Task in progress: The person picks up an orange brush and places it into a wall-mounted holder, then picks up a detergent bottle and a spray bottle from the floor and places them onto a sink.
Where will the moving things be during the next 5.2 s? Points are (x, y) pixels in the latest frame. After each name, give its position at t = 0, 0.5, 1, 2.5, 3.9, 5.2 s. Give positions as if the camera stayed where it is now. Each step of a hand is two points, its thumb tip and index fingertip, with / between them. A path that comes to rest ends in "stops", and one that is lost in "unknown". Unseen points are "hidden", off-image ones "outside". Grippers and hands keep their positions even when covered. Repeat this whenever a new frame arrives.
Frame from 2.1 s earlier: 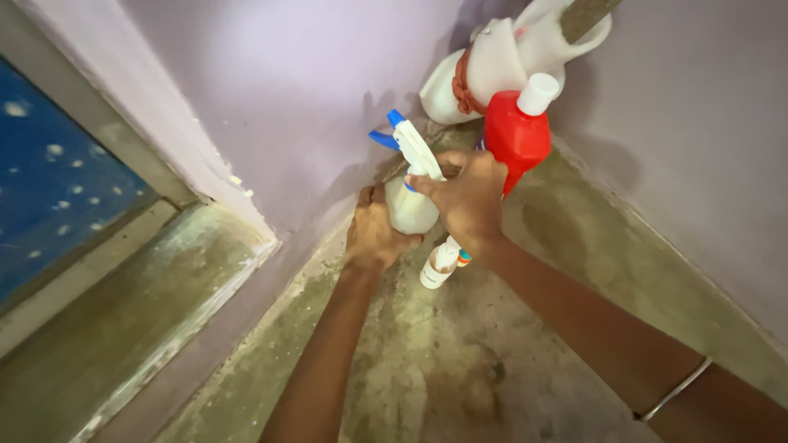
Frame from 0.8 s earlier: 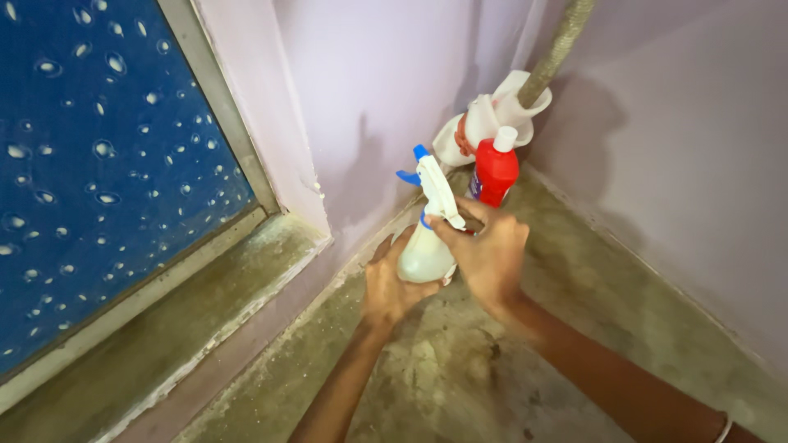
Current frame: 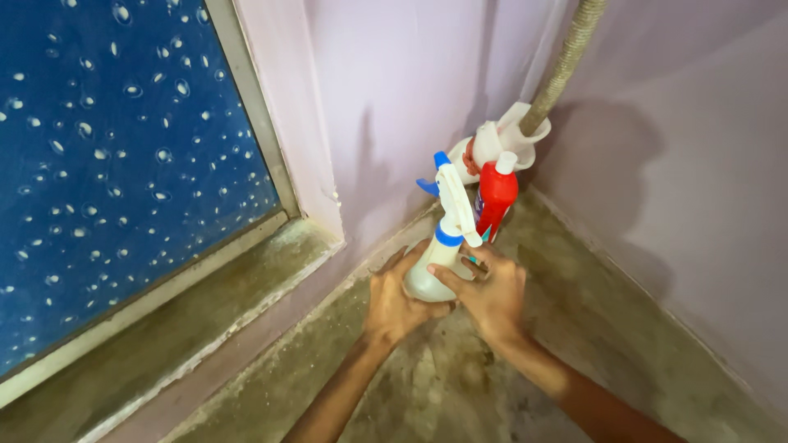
white spray bottle with blue trigger: (443, 249) (459, 250) (467, 239) hidden hidden hidden
left hand: (451, 308)/(426, 243) (461, 316)/(449, 241) (473, 307)/(449, 228) unknown
right hand: (434, 265)/(453, 235) (450, 272)/(466, 239) (458, 260)/(476, 228) unknown

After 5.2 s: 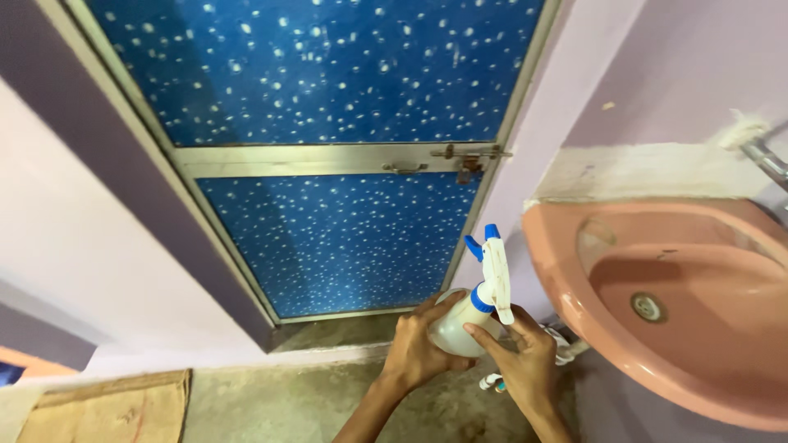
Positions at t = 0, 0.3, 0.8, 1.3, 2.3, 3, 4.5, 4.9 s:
white spray bottle with blue trigger: (474, 308) (433, 308) (321, 318) (168, 384) outside outside hidden hidden
left hand: (471, 367)/(462, 292) (436, 366)/(418, 292) (332, 372)/(304, 306) outside/(141, 377) outside outside unknown
right hand: (470, 331)/(481, 303) (432, 330)/(441, 300) (320, 340)/(328, 306) (175, 408)/(184, 368) outside outside unknown

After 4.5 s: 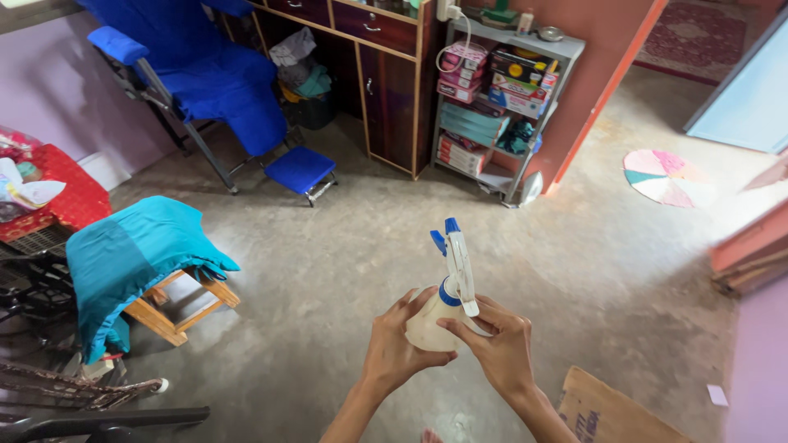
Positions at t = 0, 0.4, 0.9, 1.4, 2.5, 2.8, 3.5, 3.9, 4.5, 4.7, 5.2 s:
white spray bottle with blue trigger: (443, 304) (423, 225) (402, 160) (364, 116) (319, 50) (320, 30) (309, 4) outside outside outside outside
left hand: (454, 357)/(433, 287) (436, 266)/(413, 212) (417, 192)/(394, 150) (376, 142)/(358, 112) (328, 67)/(316, 47) (330, 46)/(315, 25) (317, 15)/outside outside outside outside outside
right hand: (445, 322)/(450, 300) (425, 239)/(428, 223) (406, 173)/(407, 159) (367, 126)/(368, 113) (320, 57)/(321, 50) (321, 37)/(322, 30) (311, 10)/(310, 6) outside outside outside outside

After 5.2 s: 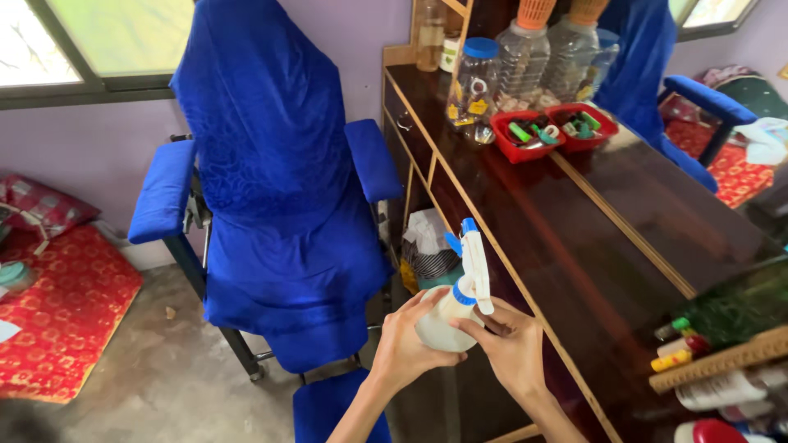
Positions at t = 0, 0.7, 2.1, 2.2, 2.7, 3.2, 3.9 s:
white spray bottle with blue trigger: (458, 303) (455, 203) (430, 85) (432, 80) (431, 67) (424, 57) (423, 58)
left hand: (460, 359)/(447, 290) (462, 239)/(450, 195) (434, 106)/(425, 78) (436, 102)/(427, 73) (434, 89)/(427, 62) (422, 74)/(421, 50) (420, 73)/(418, 51)
right hand: (457, 322)/(461, 301) (455, 217)/(458, 199) (431, 96)/(435, 89) (432, 90)/(435, 81) (431, 77)/(435, 71) (423, 66)/(430, 59) (422, 69)/(430, 60)

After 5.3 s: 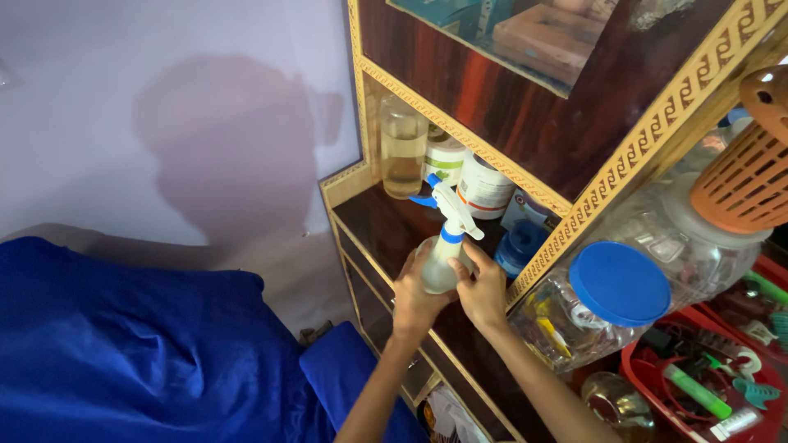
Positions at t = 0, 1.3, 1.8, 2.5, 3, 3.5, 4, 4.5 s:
white spray bottle with blue trigger: (447, 246) (442, 205) (442, 192) (440, 183) stops
left hand: (462, 289)/(431, 238) (445, 237)/(422, 206) (438, 225)/(419, 199) (439, 213)/(419, 190) (439, 212)/(417, 188) (424, 225)/(416, 213) (413, 281)/(392, 251) (386, 346)/(352, 305)
right hand: (449, 261)/(459, 236) (453, 232)/(460, 222) (450, 224)/(460, 211) (451, 212)/(458, 199) (450, 211)/(457, 201) (447, 227)/(457, 211) (427, 271)/(442, 236) (413, 319)/(428, 270)

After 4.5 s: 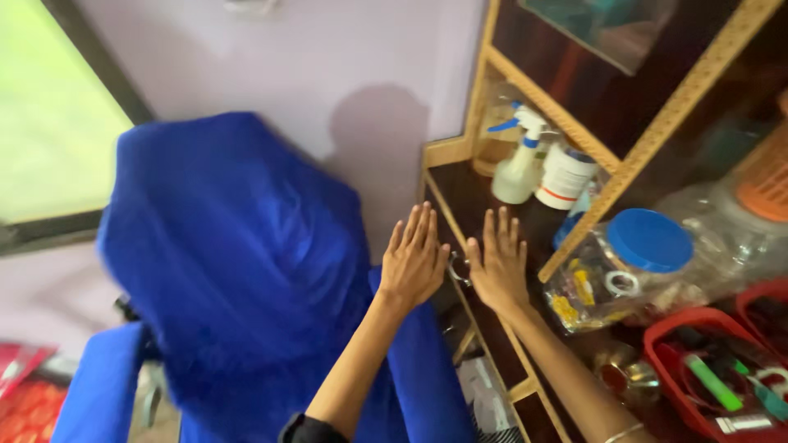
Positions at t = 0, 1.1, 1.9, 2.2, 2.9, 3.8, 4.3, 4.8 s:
left hand: (445, 248)/(430, 211) (334, 411)/(282, 374) outside outside unknown
right hand: (470, 243)/(492, 211) (356, 366)/(347, 309) outside outside outside unknown

